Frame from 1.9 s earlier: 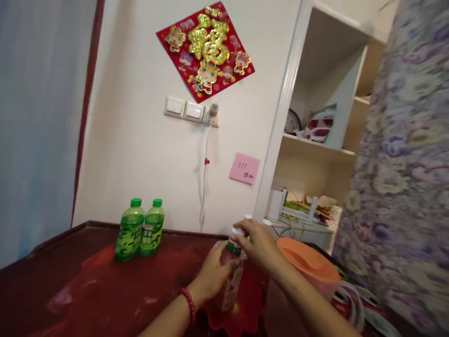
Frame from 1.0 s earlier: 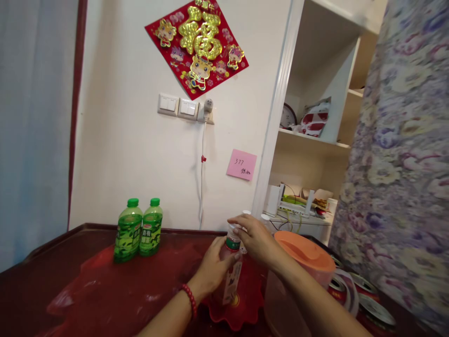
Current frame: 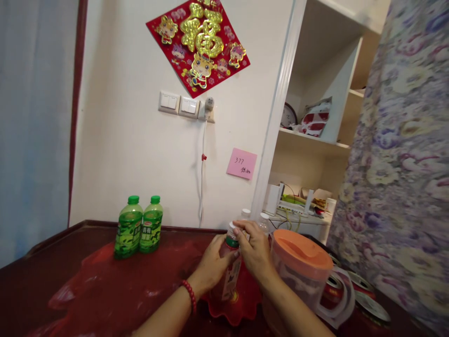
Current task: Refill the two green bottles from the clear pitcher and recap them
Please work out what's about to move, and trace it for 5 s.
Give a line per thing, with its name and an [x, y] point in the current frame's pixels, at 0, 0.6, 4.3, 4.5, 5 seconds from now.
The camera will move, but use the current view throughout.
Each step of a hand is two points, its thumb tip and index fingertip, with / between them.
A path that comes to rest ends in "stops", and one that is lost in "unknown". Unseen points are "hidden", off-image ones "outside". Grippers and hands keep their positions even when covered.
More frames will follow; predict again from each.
clear bottle with white label and green neck band: [229, 270] [229, 269] [231, 226] stops
white bottle cap: [233, 229] [232, 229] [232, 204] stops
green plastic bottle: [151, 227] [151, 227] [166, 232] [176, 230] [257, 327]
green bottle cap: [155, 199] [155, 199] hidden hidden [221, 283]
left hand: [241, 250]/[238, 236] [241, 249]/[238, 235] [170, 203]/[167, 200] [174, 209]/[175, 201] [234, 299]/[233, 263]

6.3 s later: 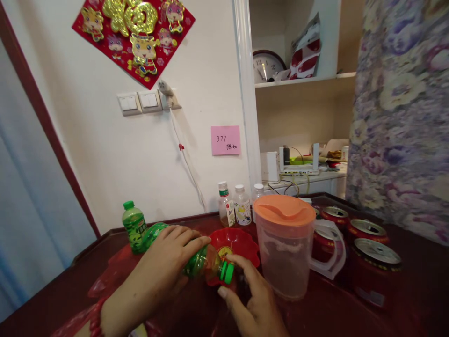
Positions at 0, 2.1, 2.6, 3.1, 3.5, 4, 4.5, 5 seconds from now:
green plastic bottle: [184, 253] [220, 241] [221, 242] [222, 239] stops
green bottle cap: [227, 272] hidden hidden hidden hidden hidden outside outside
clear pitcher with orange lid: [285, 246] [285, 246] [293, 253] [282, 227] [275, 211] [274, 204] [269, 200] [269, 197]
left hand: [179, 269]/[211, 243] [224, 256]/[221, 229] [223, 260]/[220, 228] [223, 264]/[220, 230] [224, 265]/[220, 231] stops
right hand: [227, 289]/[228, 257] [324, 235]/[322, 228] [325, 227]/[332, 246] [280, 173]/[306, 195] [250, 160]/[274, 170] [239, 158]/[268, 167] [226, 156]/[261, 162] [220, 158]/[252, 162]

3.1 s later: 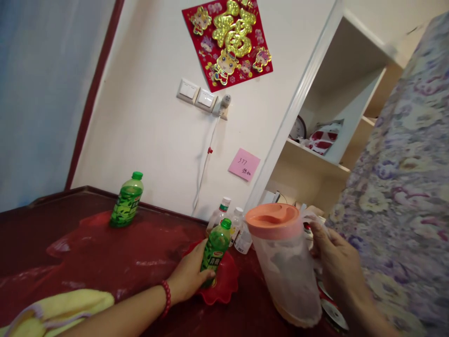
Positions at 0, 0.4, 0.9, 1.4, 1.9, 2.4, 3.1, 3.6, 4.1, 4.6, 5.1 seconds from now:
clear pitcher with orange lid: [284, 262] [281, 246] [282, 240] [282, 235] [282, 233] [283, 232] [283, 229] [283, 227] stops
right hand: [311, 222]/[314, 245] [289, 200]/[293, 214] [277, 193]/[290, 210] [272, 187]/[288, 203] [266, 186]/[279, 199] [265, 184]/[275, 195] [261, 181]/[275, 192] [259, 180]/[272, 191] stops

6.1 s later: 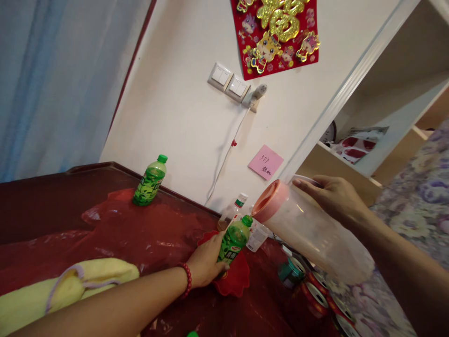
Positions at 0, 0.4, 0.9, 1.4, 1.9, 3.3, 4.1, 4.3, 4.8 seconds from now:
green plastic bottle: [234, 242] [233, 242] [233, 242] [233, 242] [230, 240] [232, 239] [233, 228] [237, 234] [237, 234]
green bottle cap: [192, 334] [192, 334] [192, 334] [192, 334] [192, 334] [192, 334] [296, 227] [281, 233] [277, 237]
clear pitcher with orange lid: [311, 232] [311, 233] [311, 233] [308, 237] [293, 257] [301, 297] stops
left hand: [226, 267]/[231, 237] [226, 267]/[230, 239] [226, 267]/[231, 235] [226, 266]/[230, 235] [227, 261]/[233, 233] [235, 261]/[232, 234] [237, 245]/[234, 214] [235, 247]/[239, 219] [232, 246]/[240, 220]
right hand: [292, 178]/[304, 194] [291, 178]/[303, 194] [292, 179]/[301, 192] [294, 186]/[307, 200] [334, 226]/[330, 248] [268, 336]/[265, 333] [309, 236]/[304, 222] [292, 241]/[285, 227] [277, 240]/[283, 235]

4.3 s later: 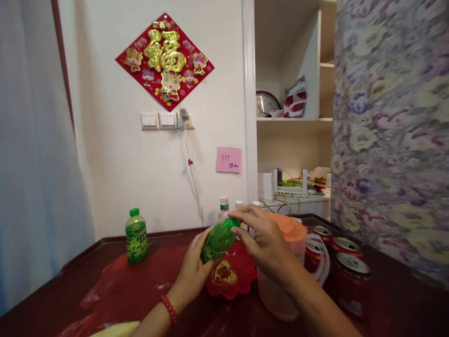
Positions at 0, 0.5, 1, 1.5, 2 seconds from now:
green bottle cap: [234, 223] [237, 227] [231, 214] [235, 221] [240, 223]
left hand: [219, 255]/[214, 227] [216, 255]/[215, 228] [217, 250]/[212, 222] [213, 248]/[211, 223] [211, 246]/[211, 222]
right hand: [238, 226]/[226, 218] [233, 230]/[232, 224] [231, 229]/[227, 199] [228, 236]/[237, 208] [230, 224]/[244, 225]

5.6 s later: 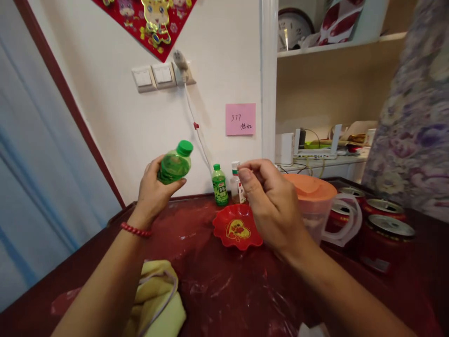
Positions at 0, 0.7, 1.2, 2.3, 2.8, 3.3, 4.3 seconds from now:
green plastic bottle: hidden [202, 190] [202, 192] [212, 196] [220, 201] [228, 206] [225, 208]
green bottle cap: hidden [227, 193] [227, 193] hidden [214, 284] stops
right hand: [242, 170]/[238, 173] [227, 192]/[228, 189] [226, 192]/[230, 197] unknown

